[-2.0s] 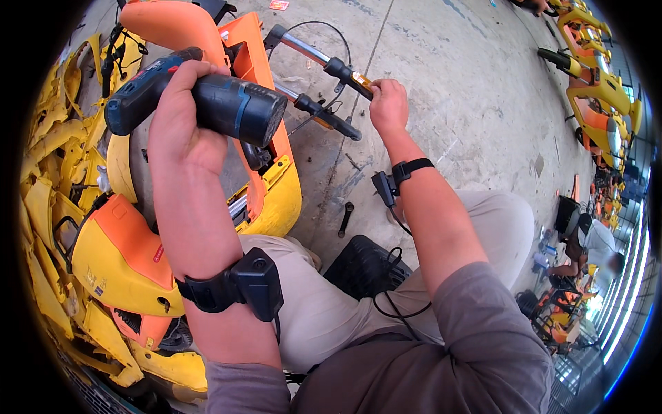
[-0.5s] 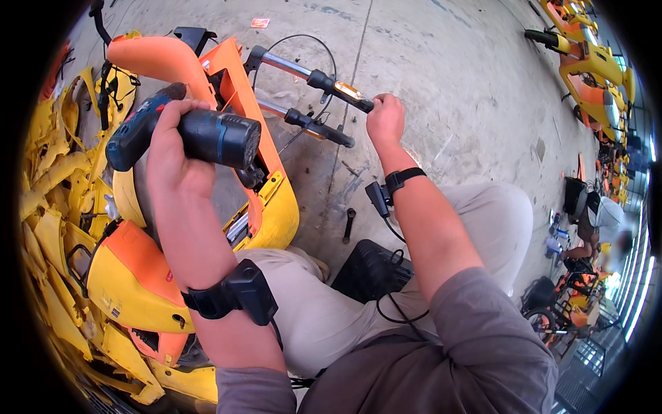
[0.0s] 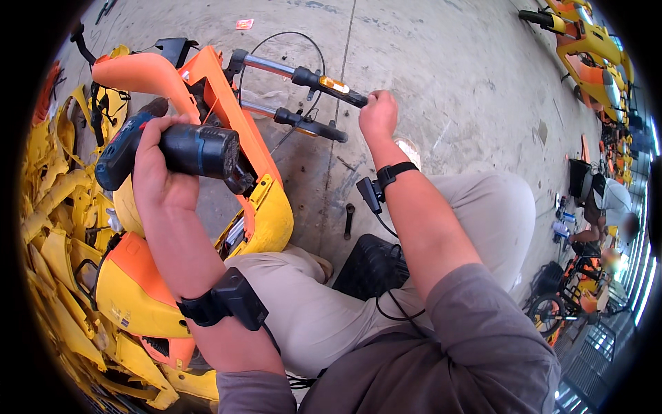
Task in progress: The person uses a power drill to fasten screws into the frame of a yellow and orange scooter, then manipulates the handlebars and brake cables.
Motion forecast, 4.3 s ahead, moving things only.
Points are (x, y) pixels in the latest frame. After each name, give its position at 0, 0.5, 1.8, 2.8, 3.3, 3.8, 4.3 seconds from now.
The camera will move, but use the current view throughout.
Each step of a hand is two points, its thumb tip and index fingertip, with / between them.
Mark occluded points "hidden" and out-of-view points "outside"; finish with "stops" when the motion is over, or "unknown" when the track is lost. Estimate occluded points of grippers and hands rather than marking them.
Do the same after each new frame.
blue and black cordless drill: (160, 145) (162, 144) (161, 144) (130, 108) (270, 133) (247, 164) (261, 181)
left hand: (168, 117)/(175, 118) (169, 115)/(173, 117) (170, 122)/(173, 121) (180, 96)/(143, 85) (292, 143)/(271, 108) (274, 158)/(276, 125) (284, 167)/(284, 148)
right hand: (370, 97)/(370, 97) (375, 95)/(375, 95) (382, 139)/(382, 143) (407, 142)/(403, 127) (363, 115)/(371, 106) (397, 84)/(395, 76) (397, 79)/(395, 77)

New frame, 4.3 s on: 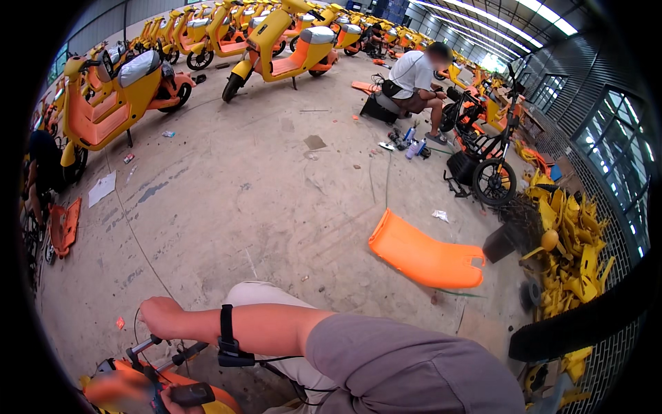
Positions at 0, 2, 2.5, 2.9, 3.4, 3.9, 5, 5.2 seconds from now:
blue and black cordless drill: (171, 398) (173, 400) (173, 400) (173, 400) (159, 392) (166, 382) (207, 388) (210, 392)
left hand: (169, 388)/(167, 381) (165, 389)/(167, 386) (166, 389)/(167, 386) (166, 388)/(168, 385) (162, 381)/(166, 381) (170, 374)/(172, 371) (219, 386)/(212, 387) (226, 391)/(215, 389)
right hand: (153, 322)/(154, 319) (138, 288)/(134, 294) (130, 293)/(139, 315) (136, 305)/(139, 310) (149, 333)/(154, 338) (167, 362)/(171, 361) (192, 394)/(204, 391) (198, 402)/(209, 397)

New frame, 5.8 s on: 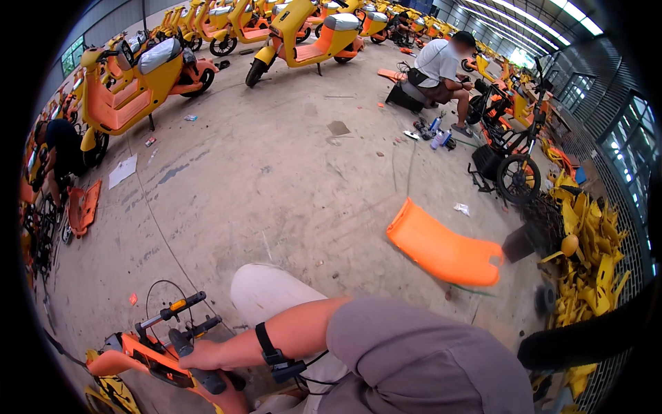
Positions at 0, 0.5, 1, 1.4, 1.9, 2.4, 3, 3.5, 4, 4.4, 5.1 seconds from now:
blue and black cordless drill: (198, 363) (188, 344) (188, 332) (186, 336) (191, 333) (191, 333) (188, 334) (188, 334) (190, 334) (193, 332) (199, 333)
left hand: (214, 367)/(197, 362) (199, 346)/(177, 341) (201, 332)/(178, 327) (199, 339)/(176, 332) (203, 337)/(182, 328) (198, 334)/(182, 327) (192, 338)/(182, 331) (185, 337)/(182, 330) (188, 336)/(185, 328) (189, 338)/(183, 330) (190, 337)/(188, 326)
right hand: (183, 366)/(193, 366) (171, 342)/(180, 343) (168, 329)/(182, 328) (166, 334)/(182, 333) (175, 328)/(187, 329) (172, 330)/(188, 329) (173, 333)/(187, 328) (173, 333)/(191, 330) (177, 333)/(191, 327) (176, 332)/(192, 329) (171, 329)/(191, 330)

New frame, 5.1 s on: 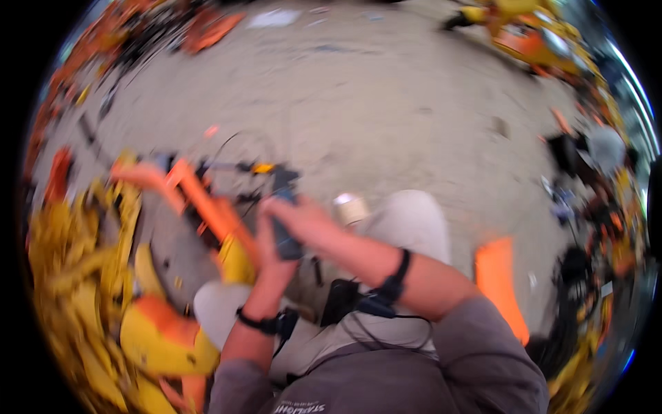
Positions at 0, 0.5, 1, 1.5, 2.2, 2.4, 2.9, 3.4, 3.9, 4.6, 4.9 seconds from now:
blue and black cordless drill: (287, 217) (300, 226) (261, 219) (272, 215) (295, 295) stops
left hand: (270, 212)/(274, 199) (317, 237)/(284, 205) (280, 220)/(266, 203) (279, 258)/(238, 199) (267, 280)/(276, 282) (265, 278)/(273, 279) (271, 273)/(280, 275) (267, 273)/(275, 276) (268, 274)/(277, 277) (271, 269)/(278, 273) (267, 275)/(276, 277)
right hand: (267, 201)/(280, 209) (288, 204)/(292, 221) (262, 200)/(256, 206) (282, 238)/(260, 202) (299, 292)/(277, 281) (298, 291)/(271, 278) (296, 285)/(279, 275) (297, 285)/(277, 274) (296, 286)/(278, 275) (296, 284)/(280, 271) (295, 289)/(279, 277)

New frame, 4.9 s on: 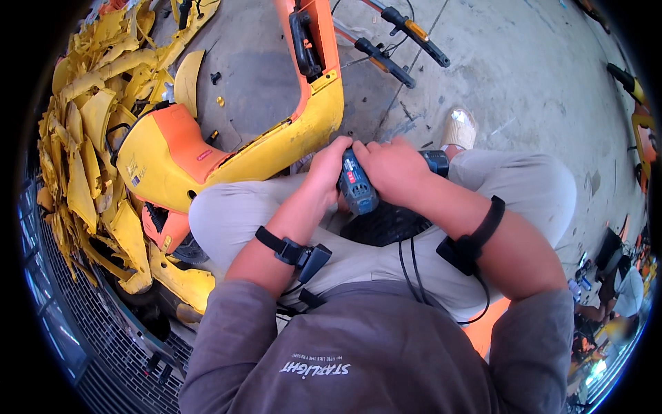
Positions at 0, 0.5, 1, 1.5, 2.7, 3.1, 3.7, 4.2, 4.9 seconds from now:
blue and black cordless drill: (368, 177) (370, 176) (370, 158) (369, 174) (365, 173) (364, 175) (363, 177) (364, 175) (370, 165)
left hand: (350, 138)/(357, 145) (352, 137)/(359, 146) (357, 120)/(361, 128) (348, 136)/(354, 146) unknown
right hand: (376, 172)/(364, 148) (375, 172)/(362, 144) (375, 149)/(373, 135) (373, 171)/(365, 150) (368, 171)/(365, 154) (367, 171)/(364, 155) (366, 172)/(363, 155) (367, 169)/(366, 156) (379, 169)/(376, 152)

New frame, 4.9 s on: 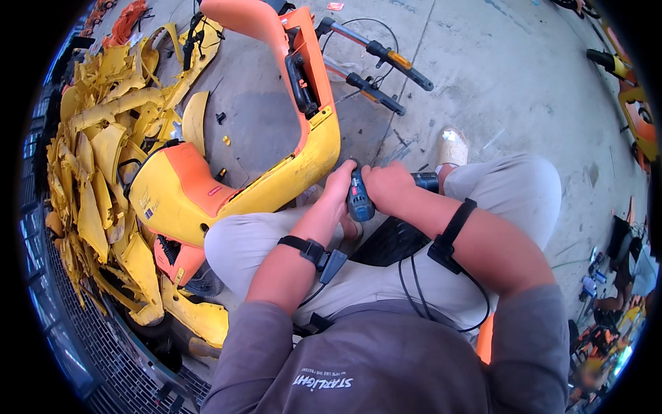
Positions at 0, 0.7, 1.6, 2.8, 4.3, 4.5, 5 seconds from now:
blue and black cordless drill: (370, 190) (368, 198) (370, 200) (368, 200) (492, 106) (485, 97) (489, 109)
left hand: (354, 160)/(361, 169) (341, 167)/(351, 175) (347, 168)/(353, 174) (346, 166)/(354, 172) (359, 129)/(367, 128) (384, 163)/(381, 160) (394, 200)/(392, 192)
right hand: (378, 193)/(374, 178) (368, 193)/(363, 178) (372, 193)/(365, 178) (371, 192)/(364, 174) (468, 100)/(461, 87) (470, 77)/(464, 74) (477, 80)/(473, 79)

